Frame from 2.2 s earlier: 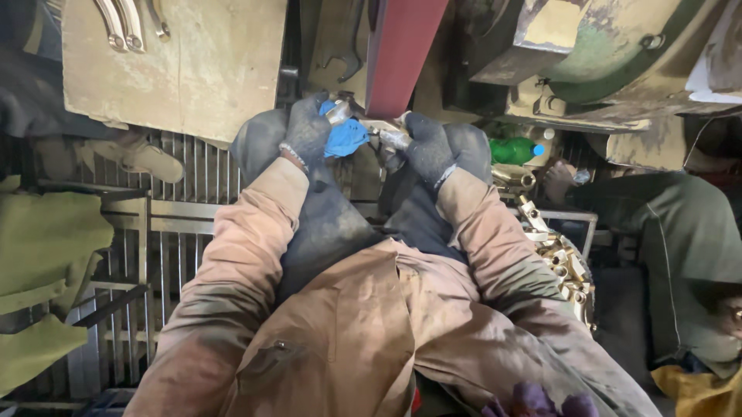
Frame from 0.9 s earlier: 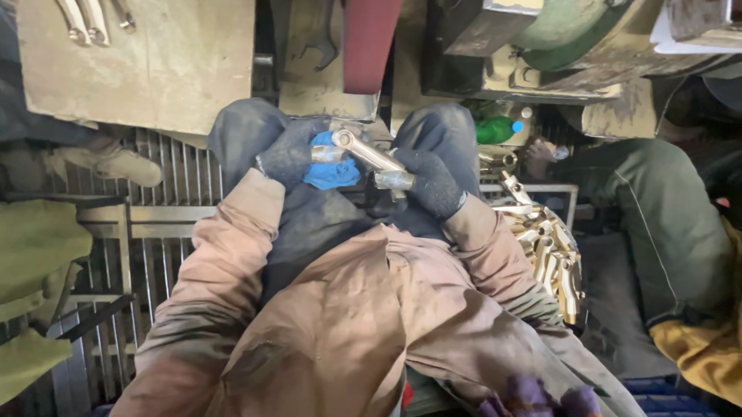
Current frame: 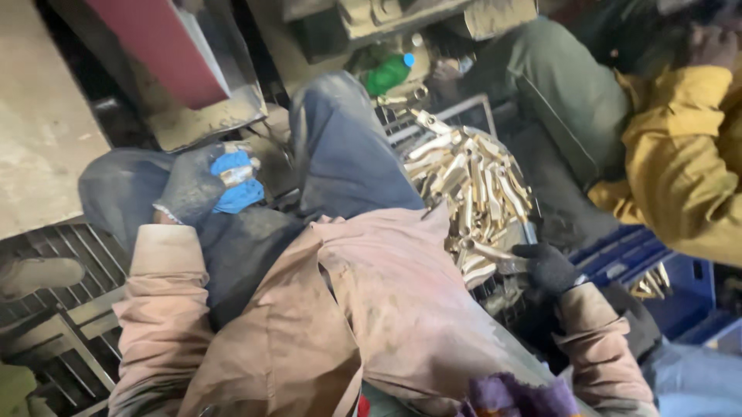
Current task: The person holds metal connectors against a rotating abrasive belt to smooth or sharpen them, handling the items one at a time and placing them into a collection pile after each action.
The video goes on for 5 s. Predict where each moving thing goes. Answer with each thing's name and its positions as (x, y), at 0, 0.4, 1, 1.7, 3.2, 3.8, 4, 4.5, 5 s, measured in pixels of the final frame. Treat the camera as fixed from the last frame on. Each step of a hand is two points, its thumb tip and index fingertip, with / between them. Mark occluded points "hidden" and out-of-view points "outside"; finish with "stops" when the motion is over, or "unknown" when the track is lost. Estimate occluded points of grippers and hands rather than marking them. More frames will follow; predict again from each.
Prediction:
curved brass connector: (487, 251) (495, 303) hidden hidden hidden hidden hidden hidden hidden
left hand: (248, 172)/(247, 153) (249, 176)/(250, 157) (238, 180)/(240, 161) (227, 168)/(222, 148) outside outside outside outside outside
right hand: (516, 253)/(509, 247) (512, 291)/(510, 286) (514, 241)/(516, 236) (512, 236)/(521, 225) (254, 113)/(260, 110) (255, 114)/(260, 111) (256, 111)/(262, 110) (271, 118)/(276, 115) (277, 119)/(280, 114)

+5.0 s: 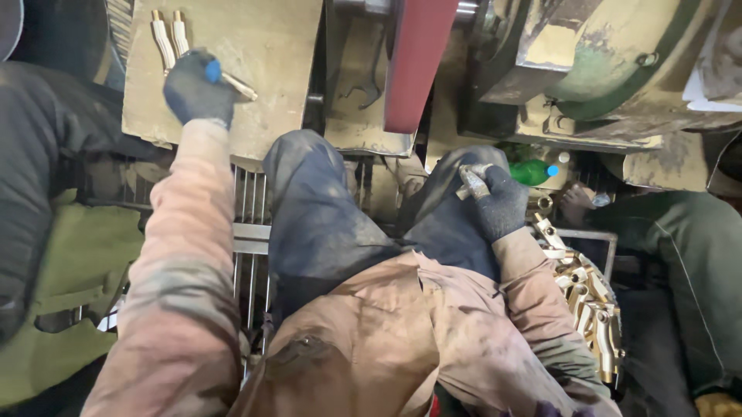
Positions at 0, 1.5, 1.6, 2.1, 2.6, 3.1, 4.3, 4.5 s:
curved brass connector: (234, 83) (417, 205) (404, 205) (401, 152) (401, 160) (406, 151) (418, 141) (416, 140)
left hand: (214, 71)/(211, 58) (353, 198)/(338, 161) (387, 209)/(385, 174) (393, 154)/(395, 142) (394, 157)/(391, 157) (393, 149)/(392, 152) (396, 143)/(400, 144) (395, 146)/(398, 145)
right hand: (467, 174)/(469, 171) (410, 235)/(405, 209) (400, 235)/(401, 215) (396, 172)/(404, 156) (391, 188)/(398, 176) (401, 177)/(405, 161) (428, 159)/(429, 134) (430, 149)/(431, 132)

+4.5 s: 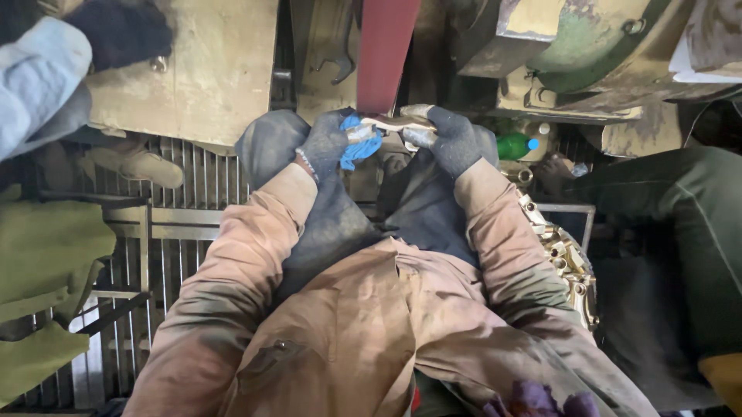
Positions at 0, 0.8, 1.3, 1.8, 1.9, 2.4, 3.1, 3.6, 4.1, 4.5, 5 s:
curved brass connector: (393, 124) (381, 117) (378, 118) (380, 125) (377, 138) (366, 115) (363, 115) (365, 110) (363, 114) (366, 152) (421, 169)
left hand: (371, 130)/(374, 128) (365, 121)/(369, 133) (353, 125)/(355, 117) (343, 126)/(347, 118) (349, 139)/(351, 118) (343, 101)/(339, 90) (342, 97)/(341, 100) (343, 109)/(341, 91) (340, 101)/(341, 102) (345, 146)/(355, 127) (358, 159)/(362, 143)
right hand: (408, 133)/(409, 113) (398, 101)/(394, 103) (397, 110)/(393, 99) (392, 139)/(392, 114) (389, 159)/(390, 124) (382, 128)/(382, 120) (380, 123)/(376, 118) (381, 130)/(389, 112) (385, 127)/(380, 122) (393, 167)/(375, 174) (424, 207)/(425, 175)

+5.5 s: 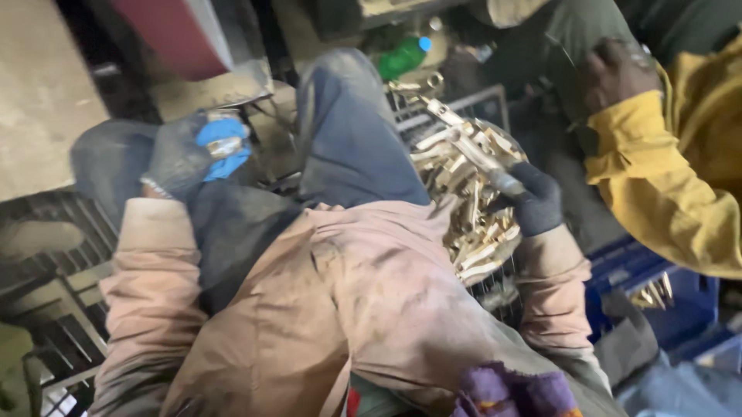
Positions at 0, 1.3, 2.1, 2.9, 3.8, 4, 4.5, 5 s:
left hand: (237, 142)/(226, 121) (233, 145)/(231, 133) (233, 141)/(232, 126) (60, 155)/(31, 136) outside outside outside outside
right hand: (498, 175)/(494, 161) (497, 282)/(497, 272) (474, 279)/(466, 273) (304, 114)/(313, 106) (281, 94)/(285, 92) stops

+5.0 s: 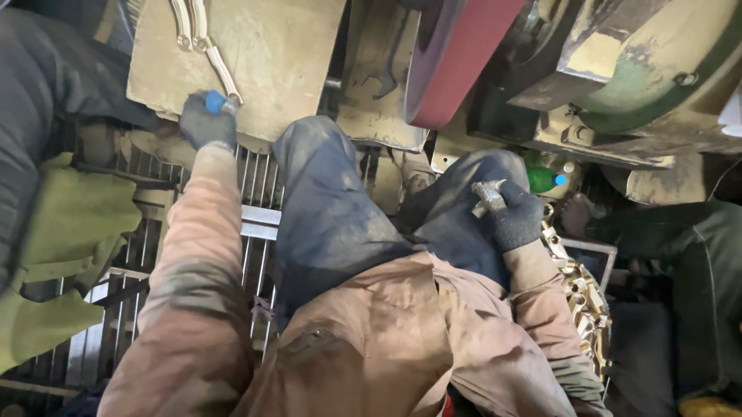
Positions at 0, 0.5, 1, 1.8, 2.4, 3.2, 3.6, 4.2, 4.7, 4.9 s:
curved brass connector: (223, 72) (229, 67) (258, 130) (430, 249) (437, 226) (425, 164) (421, 175) (431, 169) (433, 156) (434, 153)
left hand: (236, 99)/(213, 95) (232, 83)/(223, 83) (253, 155)/(256, 139) (372, 218)/(365, 190) (410, 227)/(407, 191) (421, 163)/(416, 158) (414, 157)/(417, 149) (416, 151)/(414, 155) (422, 148)/(424, 145) (416, 148)/(418, 151)
right hand: (480, 190)/(483, 187) (484, 189)/(481, 188) (484, 193)/(484, 192) (467, 241)/(445, 234) (434, 252)/(427, 224) (412, 184)/(424, 170) (412, 194)/(403, 184) (426, 174)/(419, 181) (442, 161)/(431, 166) (439, 167)/(437, 162)

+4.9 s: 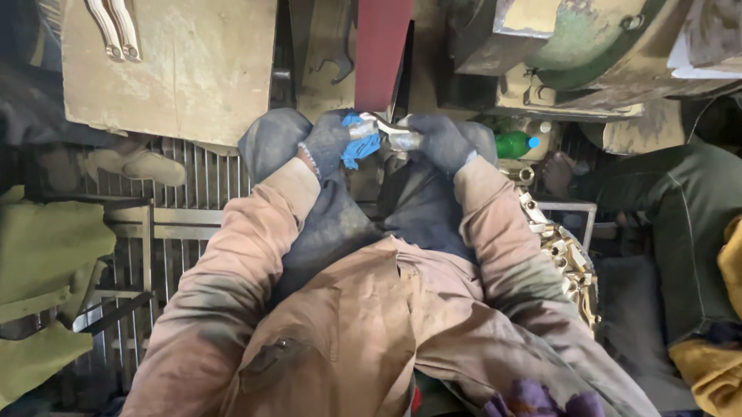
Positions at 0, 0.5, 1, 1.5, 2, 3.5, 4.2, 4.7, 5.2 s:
curved brass connector: (387, 126) (389, 116) (386, 117) (378, 118) (376, 120) (366, 117) (367, 118) (371, 128) (388, 170)
left hand: (370, 123)/(375, 126) (370, 120)/(373, 118) (362, 125)/(367, 121) (365, 126)/(365, 122) (359, 126)/(363, 116) (345, 101)/(344, 115) (347, 107)/(345, 101) (341, 116)/(343, 116) (355, 165)/(374, 143)
right hand: (396, 140)/(395, 135) (410, 108)/(406, 110) (409, 110)/(401, 107) (405, 113)/(400, 94) (398, 112)/(392, 98) (383, 141)/(386, 137) (388, 132)/(389, 123) (386, 148)/(382, 140) (404, 205)/(398, 175)

